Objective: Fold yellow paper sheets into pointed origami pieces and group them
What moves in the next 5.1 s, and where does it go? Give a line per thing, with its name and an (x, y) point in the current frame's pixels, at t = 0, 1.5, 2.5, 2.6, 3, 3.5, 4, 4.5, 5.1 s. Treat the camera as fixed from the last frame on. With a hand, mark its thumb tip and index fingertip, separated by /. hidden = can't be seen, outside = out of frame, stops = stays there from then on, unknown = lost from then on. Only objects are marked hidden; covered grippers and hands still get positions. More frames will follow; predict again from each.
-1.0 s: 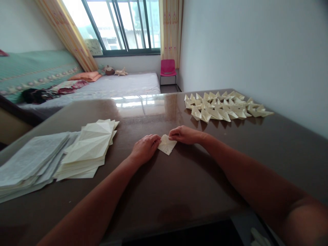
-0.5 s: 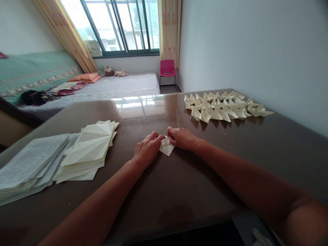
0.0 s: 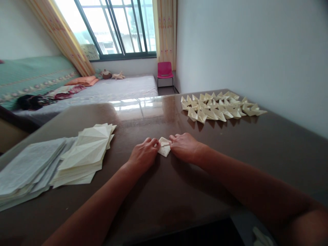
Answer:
yellow origami paper boat: (165, 146) (157, 139) (160, 140) (160, 140) (160, 141) (160, 140) (158, 140) (156, 139) (158, 141)
left hand: (157, 149)/(161, 148) (154, 141)/(154, 136) (155, 141)/(159, 135) (156, 141)/(160, 138) (155, 146)/(161, 141) (153, 147)/(153, 148) (153, 142)/(155, 140) (157, 139)/(156, 137) (158, 143)/(159, 133)
right hand: (173, 148)/(172, 149) (162, 140)/(162, 139) (164, 139)/(164, 136) (164, 139)/(163, 137) (167, 144)/(163, 142) (169, 142)/(168, 143) (161, 143)/(161, 136) (158, 140)/(155, 143) (158, 139)/(158, 138)

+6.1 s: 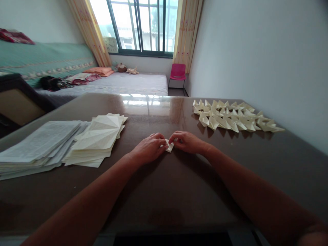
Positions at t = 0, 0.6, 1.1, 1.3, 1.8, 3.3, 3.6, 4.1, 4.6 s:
yellow origami paper boat: (169, 146) (166, 144) (168, 138) (169, 138) (169, 140) (166, 125) (164, 128) (163, 127) (165, 132)
left hand: (167, 148)/(168, 149) (168, 149)/(163, 148) (168, 137)/(163, 142) (168, 137)/(164, 141) (166, 136)/(166, 136) (154, 126)/(152, 126) (165, 138)/(160, 125) (162, 131)/(162, 130) (165, 134)/(165, 134)
right hand: (174, 145)/(171, 145) (168, 147)/(168, 143) (169, 141)/(173, 142) (168, 141)/(173, 142) (168, 137)/(170, 139) (177, 126)/(178, 127) (173, 131)/(174, 130) (174, 129)/(176, 130) (169, 134)/(168, 136)

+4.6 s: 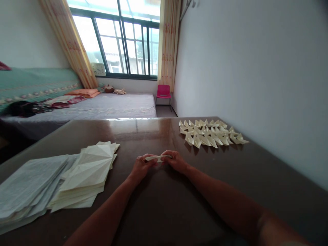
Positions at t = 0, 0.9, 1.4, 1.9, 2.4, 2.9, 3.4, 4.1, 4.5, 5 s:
yellow origami paper boat: (158, 158) (182, 159) (252, 148) (248, 149) (252, 151) stops
creased yellow paper sheet: (91, 166) (91, 166) (91, 166) (91, 166) (91, 166) (93, 166) (96, 162) (87, 167) (144, 157) (140, 152)
left hand: (158, 159)/(158, 159) (153, 161)/(154, 150) (153, 161)/(153, 157) (153, 161)/(154, 159) (142, 163)/(145, 156) (110, 162)/(101, 159) (108, 163)/(100, 160) (108, 158)/(110, 154) (156, 164)/(156, 164) (147, 162)/(147, 162)
right hand: (162, 159)/(161, 160) (196, 164)/(194, 164) (265, 155)/(263, 155) (252, 157)/(249, 155) (201, 175)/(198, 176) (201, 175)/(198, 177) (200, 175)/(197, 177) (157, 161)/(156, 162) (166, 152)/(166, 141) (158, 160)/(159, 160)

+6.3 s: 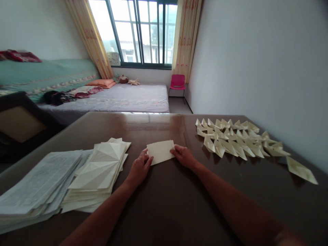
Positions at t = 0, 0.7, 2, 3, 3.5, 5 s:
left hand: (152, 157)/(151, 150) (153, 160)/(156, 156) (156, 162)/(160, 159) (152, 168)/(157, 168) (153, 169)/(156, 167) (161, 171)/(164, 162)
right hand: (171, 151)/(171, 150) (171, 152)/(169, 150) (172, 158)/(169, 158) (169, 152)/(173, 156) (167, 150)/(171, 153) (166, 149)/(170, 152)

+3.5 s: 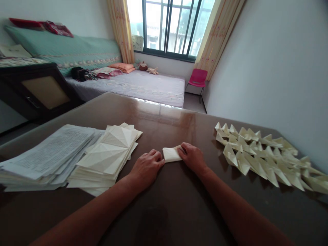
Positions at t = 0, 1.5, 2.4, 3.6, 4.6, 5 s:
left hand: (161, 166)/(165, 165) (170, 171)/(174, 162) (167, 170)/(171, 164) (169, 163)/(172, 152) (168, 160)/(171, 152) (168, 162)/(173, 156)
right hand: (179, 149)/(183, 153) (178, 148)/(181, 151) (172, 188)/(170, 154) (183, 145)/(180, 145) stops

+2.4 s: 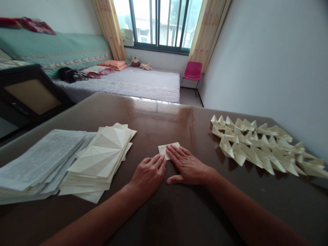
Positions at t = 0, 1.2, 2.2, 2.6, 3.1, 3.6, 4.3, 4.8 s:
left hand: (164, 168)/(167, 161) (164, 161)/(167, 149) (163, 158)/(166, 149) (164, 159)/(168, 154) (166, 162)/(169, 155) (160, 155)/(163, 149) (163, 160)/(166, 159) (159, 162)/(165, 160)
right hand: (169, 185)/(166, 151) (179, 142)/(176, 141) (180, 139)/(178, 139) (179, 140)/(176, 140) (175, 141)/(173, 142) (178, 142)/(172, 132) (174, 147)/(176, 136) (173, 167)/(170, 164)

